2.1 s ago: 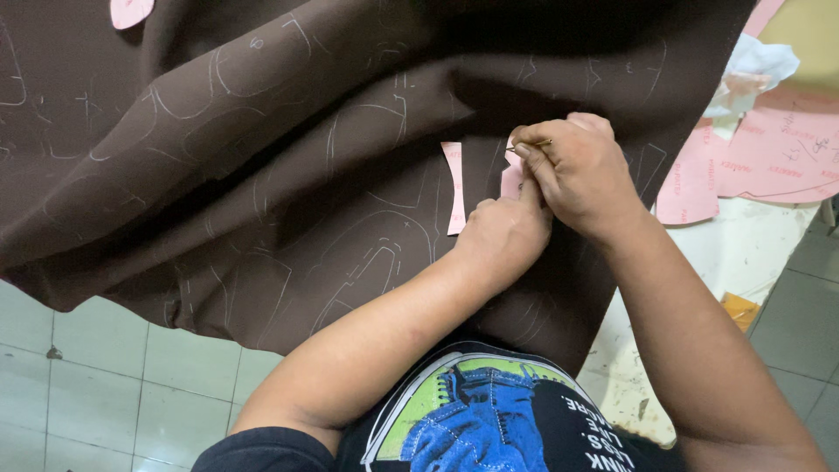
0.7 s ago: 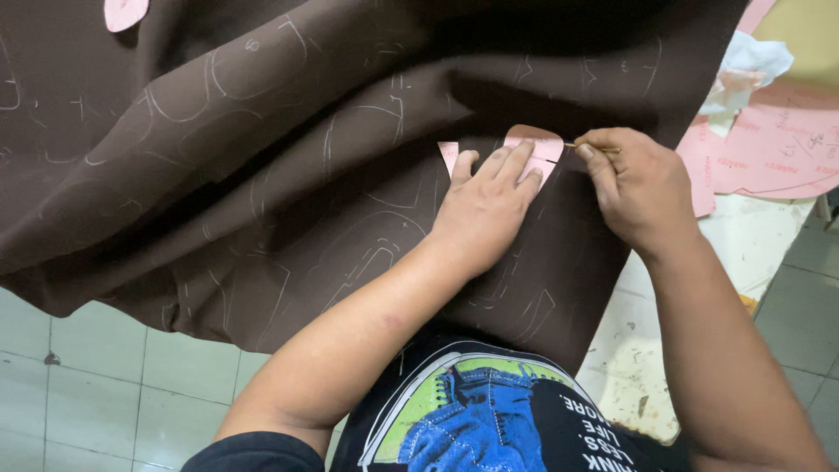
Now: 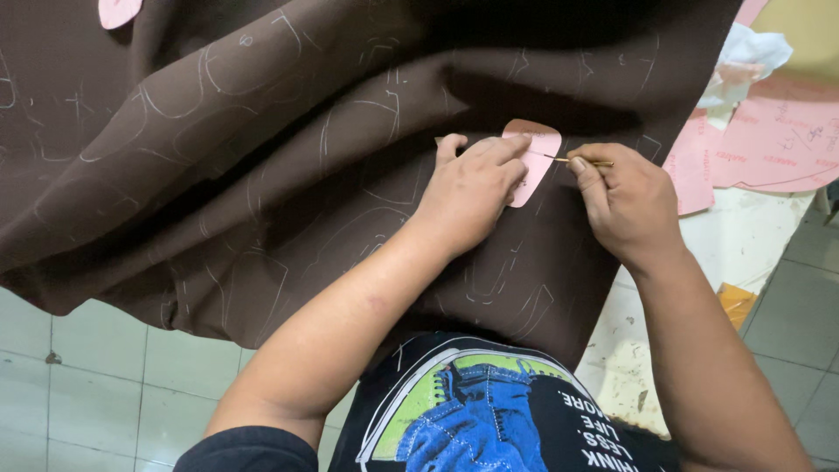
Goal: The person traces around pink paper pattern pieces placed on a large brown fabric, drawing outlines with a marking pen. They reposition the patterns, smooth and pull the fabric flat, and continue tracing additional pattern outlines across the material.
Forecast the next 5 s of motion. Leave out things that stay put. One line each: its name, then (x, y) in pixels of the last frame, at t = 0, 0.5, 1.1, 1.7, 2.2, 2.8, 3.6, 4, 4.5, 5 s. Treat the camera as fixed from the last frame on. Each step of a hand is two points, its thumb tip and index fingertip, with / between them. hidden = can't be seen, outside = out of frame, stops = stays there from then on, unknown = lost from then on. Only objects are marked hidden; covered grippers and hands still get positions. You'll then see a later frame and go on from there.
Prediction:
rounded notched pink pattern piece: (530, 160) (530, 162) (528, 162) (529, 162) (529, 158) (478, 211) (458, 203) (459, 202) (455, 215) (555, 321)
narrow hourglass pink pattern strip: (440, 142) (440, 142) (440, 142) (440, 142) (440, 142) (440, 142) (440, 142) (440, 142) (440, 142) (439, 189)
thin gold marking pen: (581, 161) (549, 213) (522, 211) (587, 152) (602, 163) (616, 154) (569, 172) (570, 175) (535, 262) hidden
left hand: (508, 192)/(517, 177) (500, 182)/(521, 175) (496, 178)/(521, 173) (510, 191)/(517, 175) (506, 197)/(516, 171) (462, 186)/(472, 157) (440, 181)/(448, 156) (440, 179)/(449, 153) (437, 181)/(443, 162) (463, 226)/(425, 186)
right hand: (574, 161)/(576, 155) (533, 214)/(538, 208) (509, 215)/(514, 206) (581, 147)/(576, 145) (590, 166)/(570, 178) (592, 174)/(579, 169) (552, 166)/(547, 155) (551, 170)/(546, 160) (534, 276)/(524, 245) (551, 342)/(552, 337)

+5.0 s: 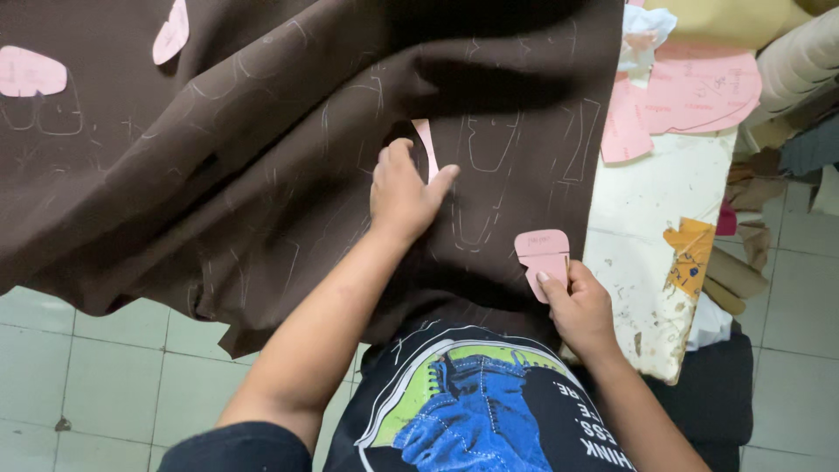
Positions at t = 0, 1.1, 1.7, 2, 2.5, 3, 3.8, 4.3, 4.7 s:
large brown fabric: (302, 151) (262, 156) (252, 161) (239, 175) (243, 215) (253, 238) (273, 205) (280, 166) (275, 182)
rounded notched pink pattern piece: (544, 260) (518, 365) (513, 388) (526, 365) (532, 377) (518, 369) (503, 392) (502, 380) (537, 389)
narrow hourglass pink pattern strip: (427, 149) (367, 297) (372, 263) (369, 286) (347, 350) (340, 333) (318, 327) (307, 298) (278, 165)
thin gold marking pen: hidden (540, 380) (518, 414) (535, 391) (556, 392) (542, 379) (523, 403) (549, 404) (571, 405)
left hand: (450, 172)/(414, 141) (339, 293)/(339, 285) (336, 276)/(333, 271) (328, 298)/(328, 290) (306, 378)/(304, 371) (304, 365)/(298, 364) (283, 356)/(278, 354) (258, 322)/(254, 317) (244, 192)/(240, 188)
right hand: (543, 277)/(544, 277) (519, 374)/(515, 370) (507, 393)/(508, 394) (522, 372)/(524, 377) (531, 382)/(531, 384) (519, 375)/(521, 369) (504, 400)/(500, 392) (504, 388)/(504, 396) (531, 398)/(531, 403)

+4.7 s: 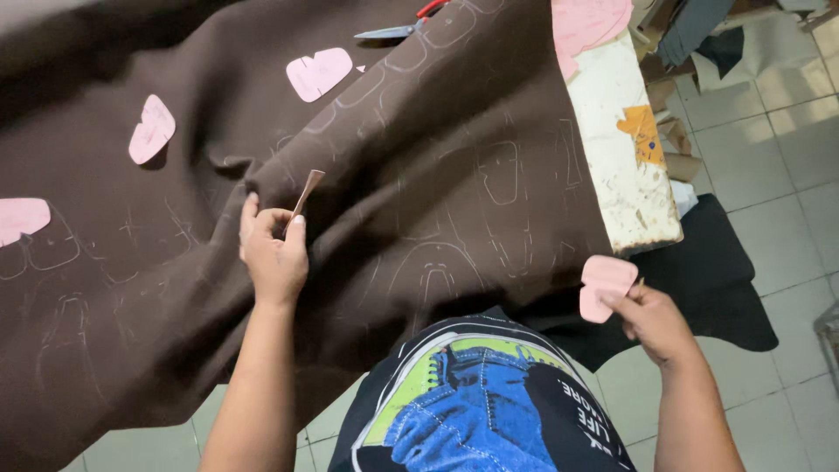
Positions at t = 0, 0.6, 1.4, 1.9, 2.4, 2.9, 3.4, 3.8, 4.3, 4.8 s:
large brown fabric: (308, 210) (323, 207) (346, 210) (375, 232) (390, 206) (368, 163) (341, 199) stops
rounded notched pink pattern piece: (606, 286) (556, 292) (595, 230) (617, 272) (615, 247) (560, 195) (616, 150) (613, 140) stops
narrow hourglass pink pattern strip: (307, 193) (273, 162) (493, 254) (530, 284) (474, 49) outside outside (533, 209) (607, 263) (626, 220)
thin gold marking pen: (638, 285) hidden hidden (630, 275) (605, 241) (578, 204) (631, 157) hidden hidden hidden
left hand: (298, 217)/(292, 216) (272, 181)/(266, 180) (468, 261)/(463, 258) (514, 302)/(513, 301) (456, 65)/(447, 61) outside (401, 18)/(395, 17) (520, 227)/(516, 225) (594, 275)/(593, 270) (541, 227)/(525, 194)
right hand: (604, 298)/(605, 304) (563, 300)/(559, 294) (596, 241)/(595, 217) (621, 280)/(623, 281) (619, 258)/(611, 240) (565, 208)/(557, 202) (612, 169)/(615, 170) (620, 215)/(617, 207) (626, 263)/(616, 256) (656, 232)/(650, 226)

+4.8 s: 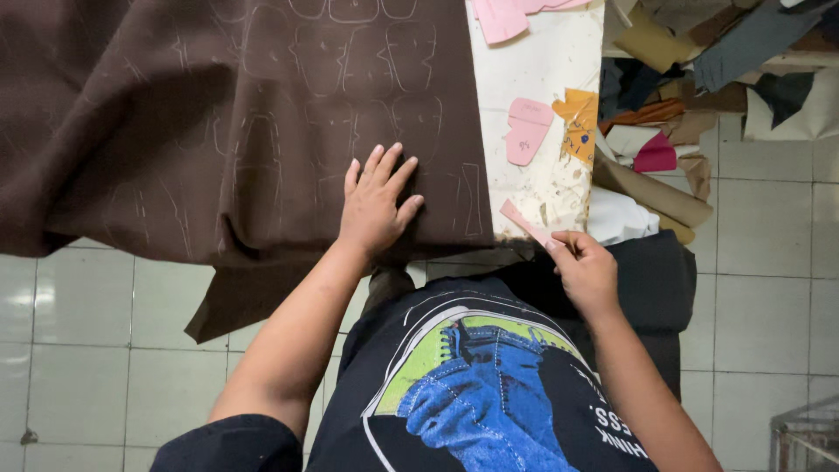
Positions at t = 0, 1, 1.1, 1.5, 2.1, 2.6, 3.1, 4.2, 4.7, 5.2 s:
large brown fabric: (249, 131) (249, 131) (249, 131) (249, 131) (249, 131) (249, 131) (249, 131) (232, 121) (235, 122) (226, 121)
narrow hourglass pink pattern strip: (527, 224) (498, 148) (499, 148) (499, 149) (499, 147) (462, 119) (460, 115) (515, 117) stops
thin gold marking pen: hidden (526, 185) (524, 188) (522, 198) (520, 198) (498, 161) (487, 150) hidden hidden hidden
left hand: (419, 199)/(412, 159) (422, 205)/(414, 161) (423, 205)/(414, 162) (422, 207)/(420, 168) (423, 207)/(421, 167) (422, 208)/(420, 168) (423, 206)/(421, 165) (424, 199)/(416, 154) (418, 182)/(410, 137) (365, 62)/(335, 24)
right hand: (551, 245)/(552, 238) (508, 185)/(512, 183) (508, 186)/(513, 182) (505, 191)/(514, 184) (504, 189)/(513, 183) (478, 158)/(482, 159) (471, 151)/(474, 155) (468, 270)/(481, 275) (478, 294)/(492, 299) (409, 102)/(405, 103)

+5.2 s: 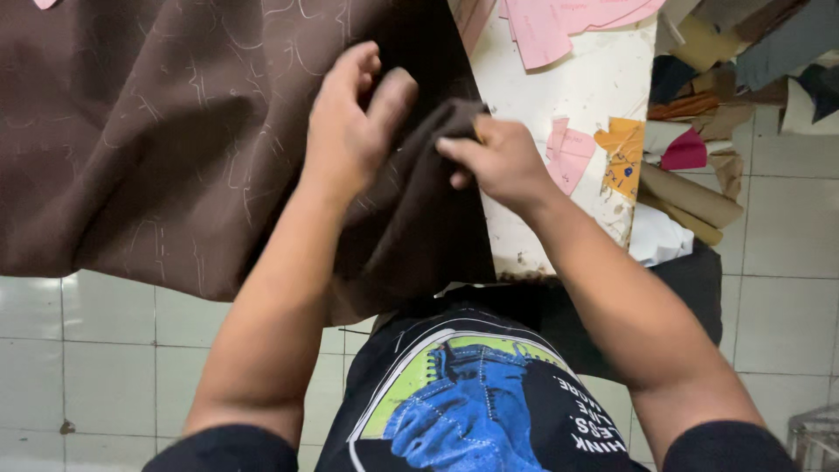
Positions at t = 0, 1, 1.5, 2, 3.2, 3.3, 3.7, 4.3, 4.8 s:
large brown fabric: (249, 151) (206, 214) (262, 198) (294, 201) (262, 125) (265, 123) (279, 147) stops
narrow hourglass pink pattern strip: (556, 144) (556, 144) (556, 144) (556, 144) (556, 144) (556, 144) (552, 151) (519, 126) (492, 123)
thin gold marking pen: hidden hidden hidden hidden (520, 282) (530, 262) (570, 181) (542, 154) (522, 163)
right hand: (446, 146)/(441, 144) (400, 221)/(407, 218) (349, 103)/(345, 96) (492, 303)/(488, 297) (506, 283)/(508, 276) (525, 245)/(532, 242) (547, 189)/(564, 183) (526, 159)/(540, 154) (510, 165)/(508, 150)

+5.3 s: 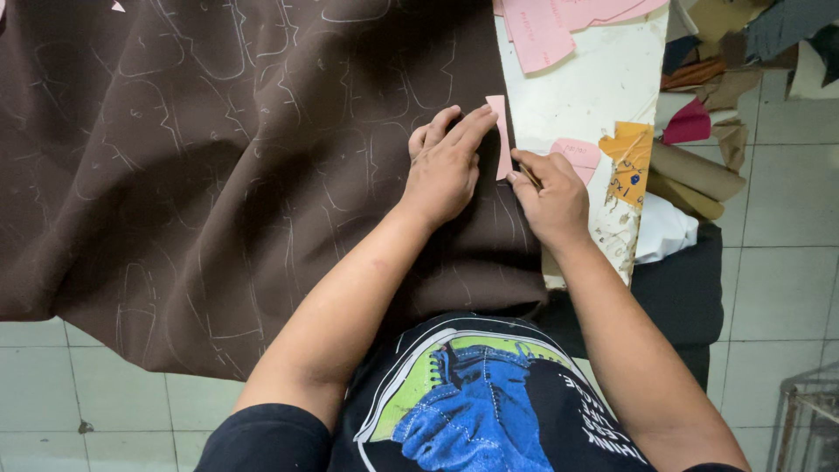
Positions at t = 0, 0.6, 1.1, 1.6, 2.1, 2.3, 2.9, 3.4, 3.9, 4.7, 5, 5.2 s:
narrow hourglass pink pattern strip: (502, 136) (502, 135) (503, 135) (502, 133) (502, 132) (502, 130) (501, 129) (506, 127) (565, 123) (562, 150) (515, 138) (503, 138)
thin gold marking pen: (528, 173) (524, 174) (532, 167) (527, 173) (565, 153) (564, 144) (522, 136) (518, 155) (575, 136) (580, 155) (547, 138) (528, 142)
left hand: (468, 161)/(489, 115) (495, 176)/(497, 129) (495, 171)/(497, 128) (497, 173)/(498, 131) (499, 173)/(501, 131) (500, 172)/(501, 130) (494, 170)/(494, 125) (476, 163)/(476, 137) (488, 162)/(488, 118) (506, 167)/(487, 112) (495, 163)/(484, 115) (494, 161)/(488, 118)
right hand: (512, 177)/(516, 152) (512, 177)/(514, 151) (531, 170)/(521, 150) (514, 176)/(514, 151) (547, 159)/(536, 152) (571, 130)/(556, 136) (515, 146)/(520, 138) (510, 167)/(526, 153) (566, 146)/(564, 149) (560, 164)/(563, 167) (531, 152)/(532, 143) (514, 149)/(517, 146)

